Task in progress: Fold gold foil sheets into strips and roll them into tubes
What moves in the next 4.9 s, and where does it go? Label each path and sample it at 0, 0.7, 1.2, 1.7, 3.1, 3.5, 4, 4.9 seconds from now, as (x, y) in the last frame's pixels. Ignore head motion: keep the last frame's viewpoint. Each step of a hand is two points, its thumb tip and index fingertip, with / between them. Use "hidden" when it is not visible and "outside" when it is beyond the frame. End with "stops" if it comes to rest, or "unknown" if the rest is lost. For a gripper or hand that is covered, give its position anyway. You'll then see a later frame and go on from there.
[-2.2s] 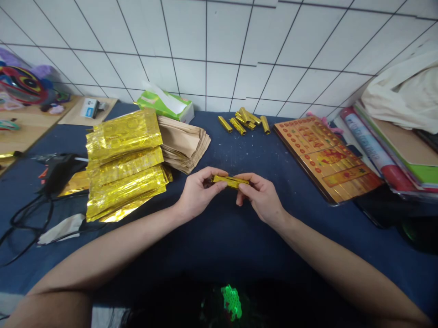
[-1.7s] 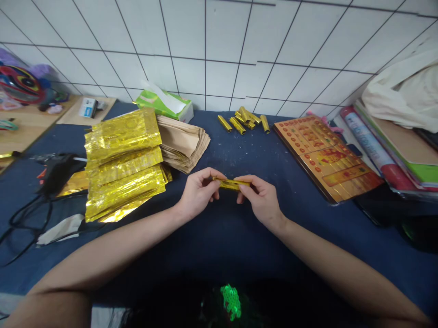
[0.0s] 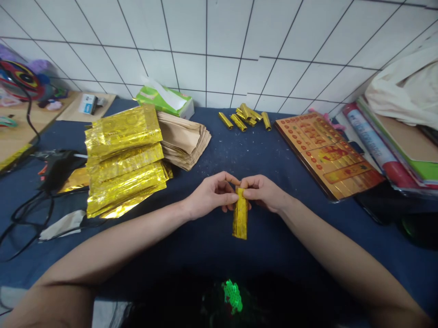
folded gold foil strip: (240, 213) (229, 166) (235, 174) (234, 178) (229, 191) (226, 194) (228, 191) (234, 191)
left hand: (242, 195)/(239, 185) (223, 169)/(216, 173) (229, 174)/(227, 168) (228, 181)/(231, 176) (227, 187)/(234, 180) (227, 186)/(233, 182) (227, 186)/(232, 183) (223, 195)/(240, 180)
right hand: (243, 192)/(244, 195) (250, 174)/(251, 169) (247, 178)/(246, 180) (243, 181)/(243, 186) (236, 185)/(237, 189) (233, 188)/(233, 191) (233, 186)/(236, 187) (242, 176)/(244, 182)

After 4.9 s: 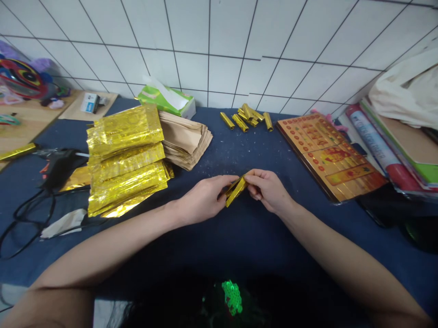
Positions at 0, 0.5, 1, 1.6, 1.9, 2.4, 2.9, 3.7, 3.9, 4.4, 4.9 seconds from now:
folded gold foil strip: (235, 191) (238, 189) (238, 187) (238, 182) (241, 182) (240, 180) (235, 185) (232, 176) (233, 173) (233, 177) (236, 177)
left hand: (224, 196)/(242, 180) (226, 202)/(243, 187) (226, 204)/(241, 190) (228, 191)/(236, 183) (228, 187)/(232, 177) (228, 178)/(228, 177) (230, 183)/(230, 186) (221, 173)/(221, 171) (220, 171)/(218, 169) (220, 177)/(223, 175) (224, 179)/(226, 175)
right hand: (244, 176)/(245, 183) (244, 174)/(245, 180) (244, 172)/(245, 178) (248, 172)/(250, 169) (246, 181)/(242, 177) (245, 186)/(242, 179) (237, 189)/(230, 180) (242, 184)/(246, 176) (244, 179)/(246, 178) (248, 175)/(246, 176) (253, 171)/(253, 174)

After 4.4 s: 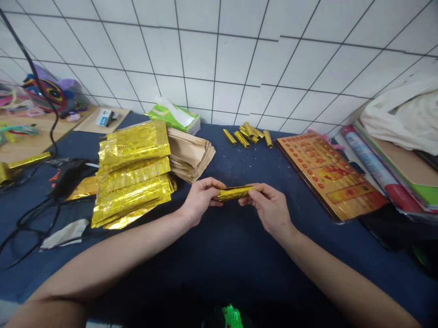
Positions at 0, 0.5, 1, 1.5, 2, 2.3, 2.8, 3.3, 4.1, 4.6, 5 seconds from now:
folded gold foil strip: (235, 192) (238, 192) (239, 192) (243, 192) (245, 196) (245, 197) (246, 198) (246, 199) (245, 195) (238, 201) (232, 201)
left hand: (223, 192)/(225, 190) (226, 194)/(228, 190) (225, 198)/(232, 193) (229, 205)/(237, 197) (230, 207)/(240, 201) (229, 208)/(240, 203) (238, 211)/(241, 197) (237, 205)/(239, 199) (232, 196)/(229, 194) (231, 198)/(228, 200) (227, 203)/(227, 204)
right hand: (249, 191)/(248, 191) (254, 188)/(255, 190) (251, 187)/(252, 189) (248, 190)/(248, 179) (247, 192)/(247, 181) (249, 192)/(250, 182) (250, 192)/(254, 186) (252, 196)/(254, 194) (248, 200)/(244, 188) (239, 208)/(234, 195) (239, 207)/(231, 198)

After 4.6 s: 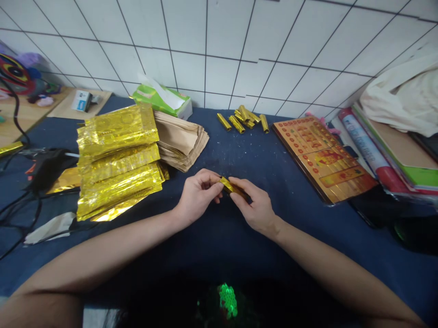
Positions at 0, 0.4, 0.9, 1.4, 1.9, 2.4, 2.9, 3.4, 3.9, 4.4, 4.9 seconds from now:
folded gold foil strip: (233, 188) (227, 188) (230, 193) (234, 204) (232, 201) (228, 197) (227, 177) (229, 181) (228, 180) (227, 190) (224, 191)
left hand: (225, 185)/(222, 187) (222, 190)/(221, 191) (229, 193)/(223, 193) (228, 195)/(230, 195) (225, 193)/(226, 187) (220, 192)/(224, 191) (214, 178)/(211, 176) (222, 181)/(218, 183) (225, 187)/(223, 178) (228, 195)/(232, 184) (221, 182)/(225, 184)
right hand: (233, 194)/(228, 181) (233, 193)/(225, 185) (234, 188)/(231, 190) (233, 192)/(227, 195) (234, 194)/(226, 188) (232, 198)/(223, 190) (237, 186)/(243, 183) (240, 184)/(244, 190) (239, 182)/(237, 189) (233, 192)/(232, 199) (230, 194)/(229, 188)

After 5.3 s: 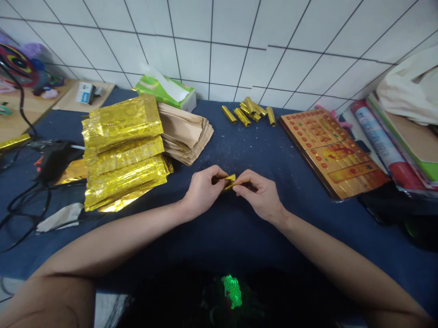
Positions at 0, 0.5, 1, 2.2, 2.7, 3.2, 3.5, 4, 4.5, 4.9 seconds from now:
folded gold foil strip: (229, 181) (235, 182) (236, 188) (239, 180) (236, 179) (234, 179) (235, 178) (237, 177) (240, 173) (241, 175)
left hand: (226, 180)/(228, 180) (232, 185)/(237, 179) (230, 189)/(239, 181) (228, 193)/(241, 180) (227, 190)/(239, 176) (228, 188)/(239, 174) (228, 190)/(238, 181) (229, 192)/(241, 178) (230, 186)/(240, 171) (231, 188)/(240, 176)
right hand: (234, 187)/(234, 188) (238, 178)/(241, 181) (243, 176)/(245, 178) (245, 169)/(247, 166) (233, 189)/(236, 161) (232, 194)/(236, 159) (231, 193)/(232, 162) (232, 196)/(229, 166) (239, 179)/(256, 148) (239, 177)/(243, 158)

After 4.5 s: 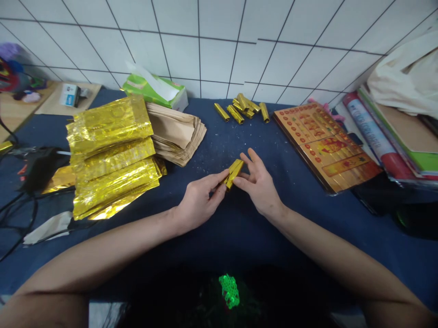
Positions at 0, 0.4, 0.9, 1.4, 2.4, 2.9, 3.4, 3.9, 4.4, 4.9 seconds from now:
folded gold foil strip: (234, 172) (235, 174) (237, 177) (236, 177) (232, 181) (232, 178) (230, 183) (228, 182) (230, 184) (232, 183)
left hand: (224, 186)/(233, 170) (225, 187)/(234, 175) (225, 191)/(235, 179) (230, 194)/(236, 181) (224, 185)/(230, 178) (226, 180)/(220, 175) (226, 181)/(225, 182) (222, 177)/(218, 177) (227, 180)/(225, 177) (227, 178)/(224, 180)
right hand: (234, 178)/(250, 145) (233, 176)/(237, 156) (235, 175)/(238, 163) (235, 174)/(237, 162) (234, 181)/(231, 168) (236, 181)/(231, 175) (232, 188)/(225, 179) (229, 189)/(223, 176) (233, 181)/(229, 182) (232, 184)/(227, 183)

